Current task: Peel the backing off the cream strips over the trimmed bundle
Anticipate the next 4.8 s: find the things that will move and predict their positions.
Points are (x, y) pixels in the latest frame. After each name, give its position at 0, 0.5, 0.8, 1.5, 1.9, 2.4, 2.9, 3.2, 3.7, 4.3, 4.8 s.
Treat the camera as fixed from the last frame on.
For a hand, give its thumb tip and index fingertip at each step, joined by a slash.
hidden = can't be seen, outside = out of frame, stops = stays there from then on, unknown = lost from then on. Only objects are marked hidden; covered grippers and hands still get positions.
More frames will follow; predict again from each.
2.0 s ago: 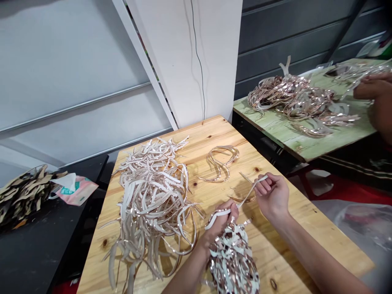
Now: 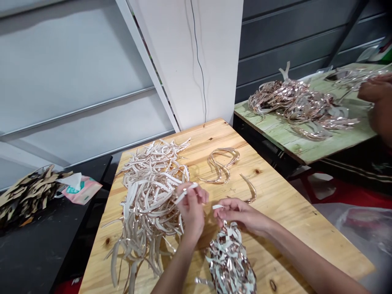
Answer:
cream and rose-gold strip: (252, 189) (252, 189) (252, 189) (238, 190) (222, 186) (219, 195) (220, 198) (215, 204) (215, 198) (216, 199) (219, 202)
left hand: (189, 189)/(193, 189) (130, 174)/(154, 186) (187, 177)/(202, 191) (229, 196)/(226, 187) (222, 193)/(224, 202) (218, 192)/(220, 194) (222, 193)/(227, 201) (220, 192)/(225, 189) stops
right hand: (219, 217)/(214, 214) (217, 222)/(218, 233) (217, 218)/(231, 214) (249, 177)/(247, 183) (243, 178)/(241, 180) (235, 185)/(232, 192) (225, 195)/(218, 196) (224, 191)/(218, 196) (223, 196)/(218, 199) (225, 196)/(217, 198) (226, 195)/(217, 196)

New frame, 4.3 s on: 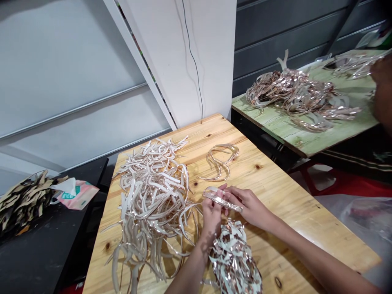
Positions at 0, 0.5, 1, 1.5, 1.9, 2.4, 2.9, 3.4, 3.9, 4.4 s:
cream and rose-gold strip: (217, 199) (220, 202) (221, 201) (231, 204) (216, 191) (219, 187) (216, 198) (218, 198) (216, 195) (219, 195)
left hand: (223, 192)/(226, 188) (222, 191)/(225, 186) (221, 192)/(224, 186) (224, 195)/(228, 188) (218, 192)/(221, 202) (225, 196)/(229, 206) (217, 196)/(226, 203) (214, 195)/(222, 201) (213, 192)/(219, 201) unknown
right hand: (226, 195)/(218, 198) (227, 194)/(218, 195) (225, 199)/(219, 199) (226, 191)/(223, 194) (226, 194)/(227, 200) (225, 199)/(229, 203) (229, 201)/(230, 204) (230, 188)/(231, 202) (223, 195)/(226, 203) (227, 192)/(232, 204)

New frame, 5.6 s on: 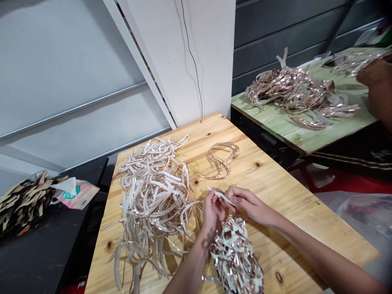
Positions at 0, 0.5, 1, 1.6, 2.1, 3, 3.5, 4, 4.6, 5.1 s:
right hand: (230, 197)/(236, 206) (235, 202)/(240, 209) (242, 178)/(238, 200) (226, 192)/(230, 202) (226, 196)/(230, 204) (232, 202)/(238, 213) (238, 202)/(247, 210) (252, 181)/(254, 194) (230, 193)/(233, 199) (228, 197)/(232, 203)

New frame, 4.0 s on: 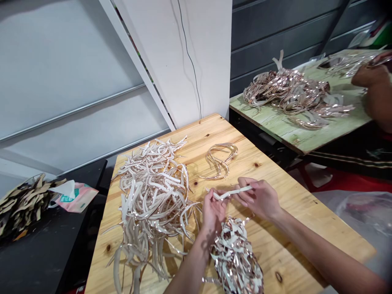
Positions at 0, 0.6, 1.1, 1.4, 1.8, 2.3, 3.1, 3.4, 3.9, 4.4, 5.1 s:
cream and rose-gold strip: (225, 195) (219, 197) (219, 196) (221, 197) (218, 197) (219, 197) (218, 196) (210, 198) (211, 215) (209, 203) (205, 201)
left hand: (213, 187)/(217, 193) (213, 192)/(222, 196) (220, 192)/(225, 200) (218, 190)/(221, 205) (220, 194)/(227, 206) (222, 194)/(229, 204) (212, 191)/(222, 200) (213, 195)/(223, 203) (226, 193)/(229, 206) (225, 194)/(229, 207) (218, 189)/(223, 201)
right hand: (251, 181)/(253, 195) (229, 194)/(232, 200) (228, 198)/(231, 204) (229, 198)/(235, 206) (231, 198)/(236, 206) (231, 201)/(239, 210) (242, 196)/(244, 208) (228, 193)/(236, 203) (227, 199)/(236, 208) (232, 206)/(242, 215) (237, 215)/(235, 214)

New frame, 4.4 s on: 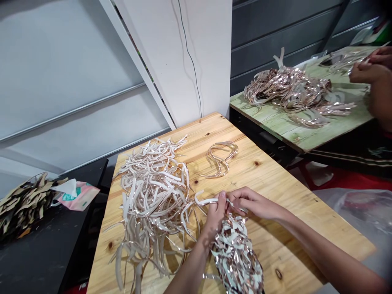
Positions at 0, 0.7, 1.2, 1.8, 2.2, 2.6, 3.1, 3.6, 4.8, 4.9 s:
cream and rose-gold strip: hidden (224, 165) (224, 165) (226, 171) (240, 173) (220, 185) (223, 191) (218, 182) (216, 202) (217, 193)
left hand: (225, 192)/(229, 205) (218, 187)/(223, 199) (223, 188)/(227, 200) (131, 175)/(145, 166) (219, 188)/(227, 197) (212, 183)/(215, 184) (216, 186)/(218, 187) (215, 186)/(218, 189) unknown
right hand: (232, 204)/(241, 213) (237, 212)/(234, 212) (275, 258)/(233, 240) (227, 181)/(224, 177) (230, 184)/(227, 183) (232, 182)/(234, 176) (223, 192)/(221, 184) (233, 188)/(228, 183) (236, 203)/(227, 190) (236, 211)/(227, 191)

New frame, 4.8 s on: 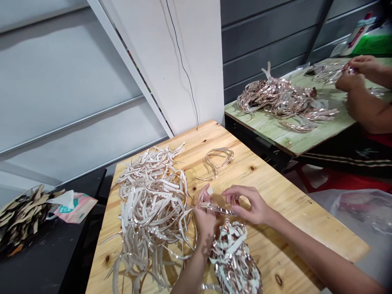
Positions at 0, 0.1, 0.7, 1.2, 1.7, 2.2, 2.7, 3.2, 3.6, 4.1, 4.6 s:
cream and rose-gold strip: (213, 207) (214, 198) (201, 210) (205, 208) (205, 208) (206, 208) (208, 207) (206, 208) (204, 206) (218, 204) (221, 201)
right hand: (232, 208)/(223, 196) (233, 216)/(224, 196) (220, 196)/(215, 202) (223, 194)/(215, 199) (221, 198)/(212, 201) (221, 199)/(211, 199) (224, 201)/(213, 202) (225, 199)/(226, 205) (227, 205)/(228, 209) (229, 202)/(230, 206) (235, 188)/(236, 198)

